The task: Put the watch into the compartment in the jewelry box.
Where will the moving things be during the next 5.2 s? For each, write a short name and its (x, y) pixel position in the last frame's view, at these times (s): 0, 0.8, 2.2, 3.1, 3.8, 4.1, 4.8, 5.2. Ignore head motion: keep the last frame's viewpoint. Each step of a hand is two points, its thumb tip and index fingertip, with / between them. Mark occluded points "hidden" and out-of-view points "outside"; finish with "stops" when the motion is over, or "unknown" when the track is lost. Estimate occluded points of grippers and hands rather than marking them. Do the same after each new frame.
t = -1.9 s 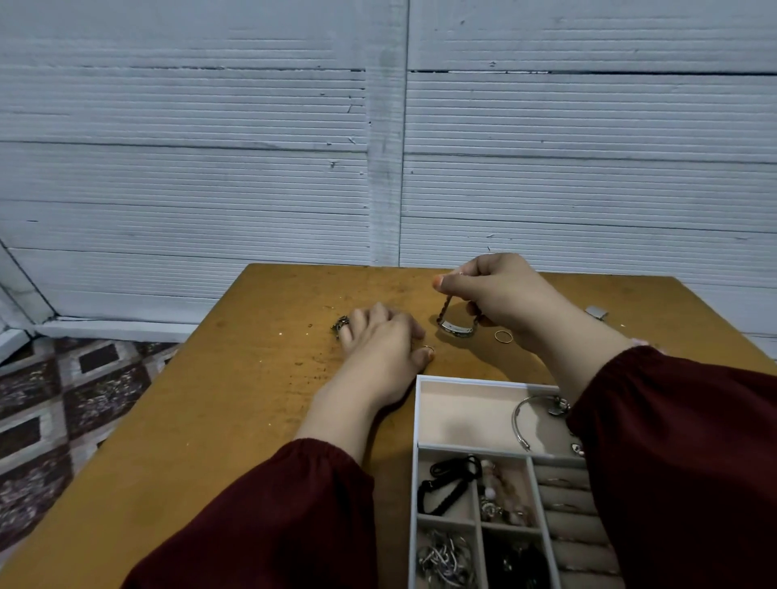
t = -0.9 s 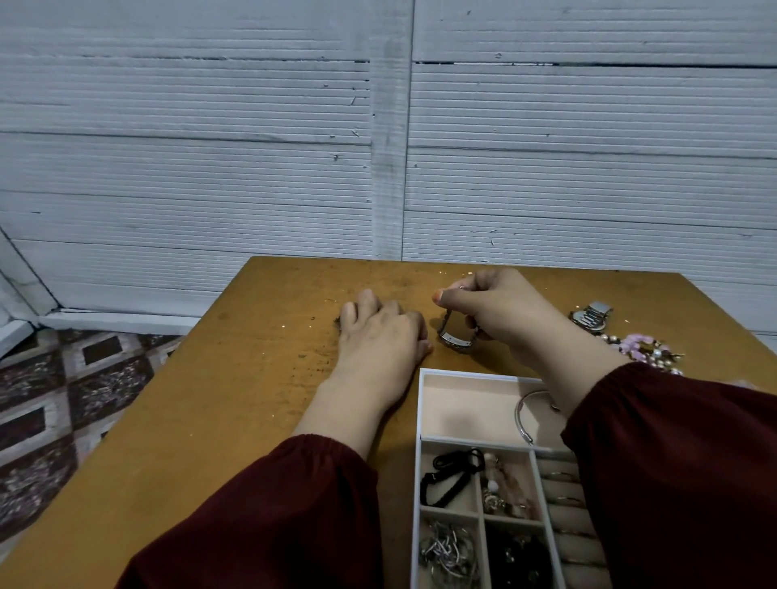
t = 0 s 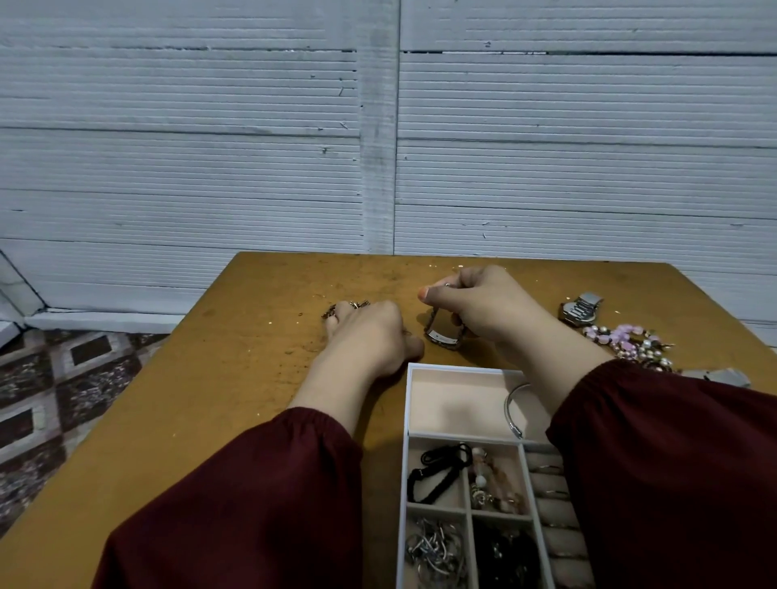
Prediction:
silver square-faced watch: (444, 324) (478, 307) (499, 393) (501, 398) stops
thin gold ring: hidden hidden hidden hidden hidden hidden (574, 469) outside
left hand: (416, 335)/(399, 332) (416, 308)/(411, 302) (424, 353)/(421, 352) (427, 347)/(422, 345) (424, 345)/(421, 344) (432, 347)/(427, 342) (574, 459)/(573, 444) (654, 588)/(656, 576)
right hand: (416, 292)/(430, 296) (470, 267)/(457, 275) (497, 395)/(497, 376) (499, 392)/(496, 374) (511, 386)/(504, 369) (515, 380)/(506, 362) (675, 499)/(654, 472) (690, 582)/(666, 479)

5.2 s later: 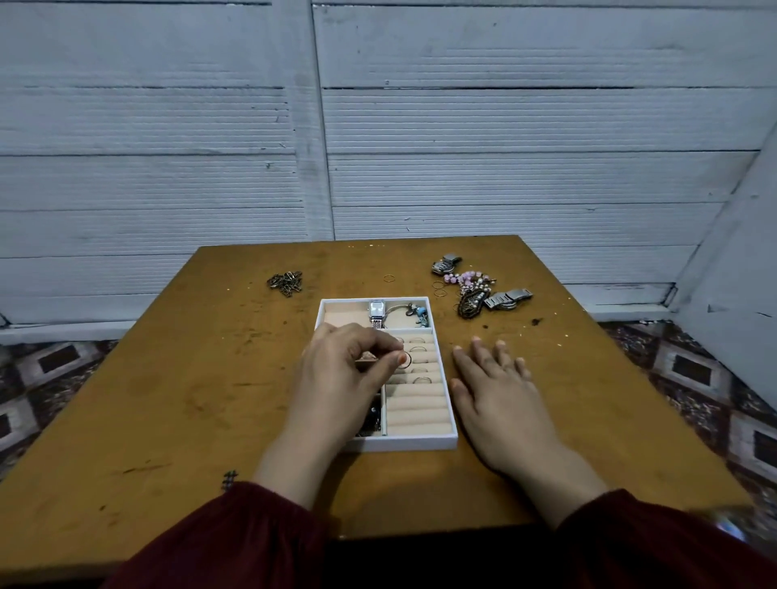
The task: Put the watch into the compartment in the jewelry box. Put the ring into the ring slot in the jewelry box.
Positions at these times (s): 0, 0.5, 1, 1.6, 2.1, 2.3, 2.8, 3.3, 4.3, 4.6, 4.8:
thin gold ring: (404, 359) (404, 385) (404, 390) (401, 394) (400, 394) (400, 393) (400, 393) hidden hidden hidden hidden
left hand: (404, 351)/(404, 344) (406, 383)/(402, 375) (409, 380)/(411, 370) (399, 380)/(409, 377) (396, 380)/(407, 375) (402, 379)/(404, 372) (403, 379)/(401, 375) (404, 377)/(405, 372) (463, 285)/(467, 284) (431, 264)/(439, 262) (420, 264)/(424, 264)
right hand: (451, 373)/(455, 336) (448, 378)/(456, 341) (449, 378)/(456, 343) (449, 378)/(457, 341) (449, 378)/(456, 342) (448, 379)/(456, 342) (449, 379)/(457, 342) (451, 378)/(458, 343) (478, 293)/(473, 298) (457, 270)/(454, 269) (438, 274)/(452, 280)

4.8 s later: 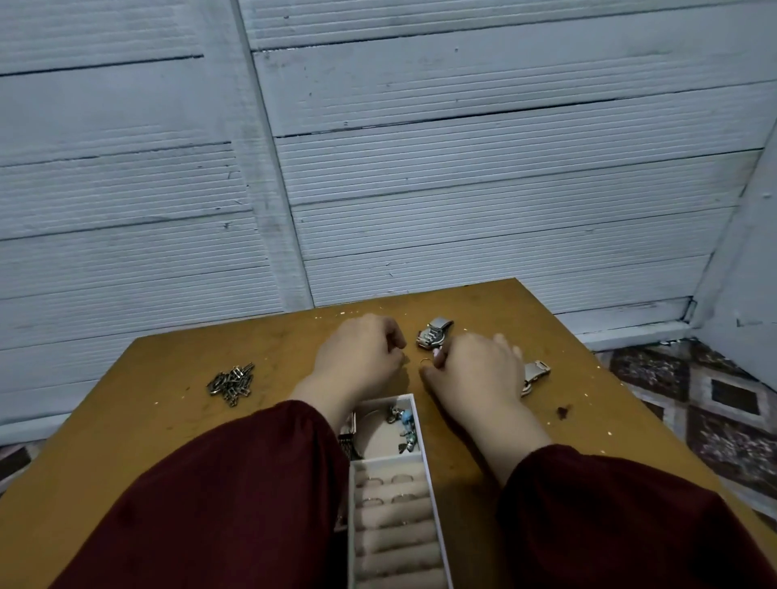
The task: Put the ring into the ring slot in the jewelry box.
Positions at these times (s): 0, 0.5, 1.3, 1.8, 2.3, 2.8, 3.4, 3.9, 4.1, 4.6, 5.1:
thin gold ring: (428, 366) (428, 366) (425, 358) (423, 354) (412, 359) (413, 362) (415, 365) (407, 366) (403, 367) (394, 384) (377, 526)
thin gold ring: hidden hidden hidden hidden hidden hidden (431, 390) (427, 386) (427, 387) (422, 392) (427, 517)
left hand: (398, 347)/(404, 344) (405, 343)/(410, 345) (427, 362)/(419, 361) (422, 355)/(415, 350) (414, 358)/(405, 353) (416, 362)/(408, 356) (416, 365)/(408, 360) (407, 365)/(401, 360) (406, 367)/(397, 360) (403, 387)/(383, 383) (378, 516)/(363, 522)
right hand: (423, 356)/(443, 359) (425, 361)/(439, 359) (426, 366)/(444, 369) (427, 370)/(446, 364) (424, 373)/(443, 373) (424, 387)/(437, 374) (425, 386)/(440, 374) (425, 388)/(432, 379) (426, 386)/(430, 379) (422, 393)/(433, 388) (431, 519)/(439, 511)

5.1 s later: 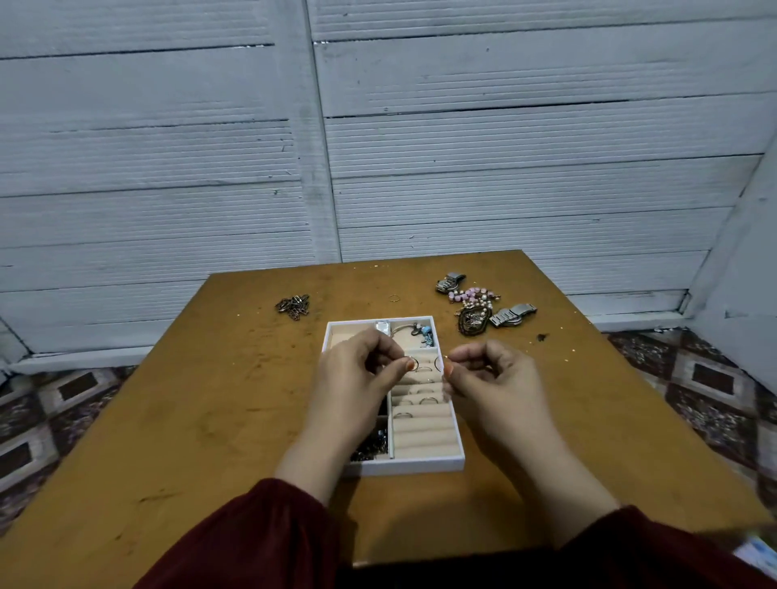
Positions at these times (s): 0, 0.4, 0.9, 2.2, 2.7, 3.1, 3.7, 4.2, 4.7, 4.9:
thin gold ring: (412, 364) (406, 398) (406, 410) (402, 408) (404, 417) (407, 422) (410, 426) stops
thin gold ring: (442, 363) (436, 402) (427, 410) stops
left hand: (411, 362)/(403, 360) (404, 398)/(399, 391) (402, 409)/(396, 406) (399, 408)/(392, 405) (404, 413)/(398, 409) (407, 417)/(403, 411) (401, 422)/(402, 420) (399, 426)/(402, 426) (397, 418)/(399, 415) (412, 421)/(407, 420)
right hand: (444, 369)/(450, 360) (440, 402)/(443, 399) (433, 406)/(429, 404) (442, 409)/(431, 410) (491, 409)/(472, 368) (481, 407)/(466, 369) stops

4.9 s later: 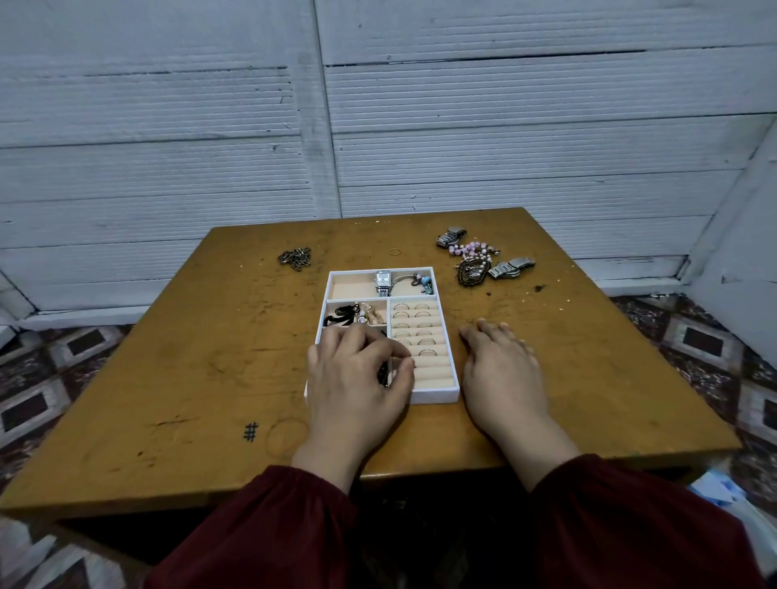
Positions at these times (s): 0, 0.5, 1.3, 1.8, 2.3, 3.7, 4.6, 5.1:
thin gold ring: (396, 251) (396, 251) (396, 251) hidden hidden (402, 254) (422, 249) (408, 276)
thin gold ring: hidden hidden hidden hidden hidden (464, 275) (465, 243) (448, 276)
left hand: (410, 355)/(405, 357) (405, 352)/(399, 360) (397, 289)/(404, 280) (428, 233)/(432, 230) (401, 237)/(405, 237) (398, 244)/(399, 242) (421, 247)/(416, 241) (407, 271)/(402, 269)
right hand: (474, 347)/(461, 319) (475, 347)/(462, 318) (472, 316)/(459, 301) (461, 272)/(464, 258) (456, 277)/(450, 267) (459, 271)/(465, 267) (463, 240)/(469, 239) (448, 271)/(455, 270)

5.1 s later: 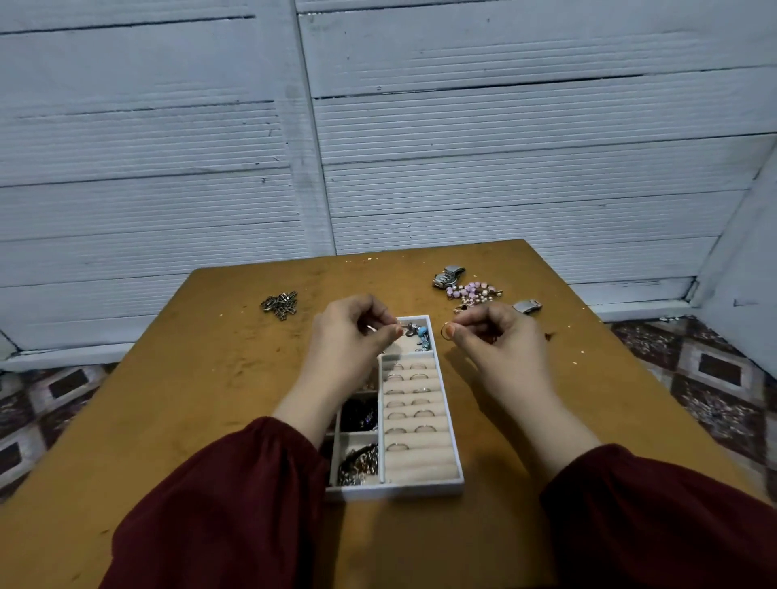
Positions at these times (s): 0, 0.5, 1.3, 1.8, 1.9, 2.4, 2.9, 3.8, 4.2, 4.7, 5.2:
thin gold ring: (402, 330) (379, 421) (388, 441) (388, 443) (388, 442) (389, 438) (400, 449) (398, 456) (401, 466) stops
thin gold ring: (447, 332) (426, 415) (423, 440) stops
left hand: (400, 328)/(393, 328) (373, 418)/(367, 413) (386, 442)/(377, 434) (386, 445)/(379, 439) (385, 443)/(379, 438) (387, 442)/(380, 438) (397, 450)/(391, 443) (393, 444)/(392, 434) (395, 453)/(400, 447) (395, 459)/(400, 458) (391, 446)/(395, 438)
right hand: (446, 327)/(454, 327) (427, 415)/(436, 412) (423, 439)/(426, 437) (433, 443)/(428, 439) (434, 442)/(429, 443) (445, 426)/(438, 417) (478, 408)/(467, 368) (459, 422)/(466, 373) stops

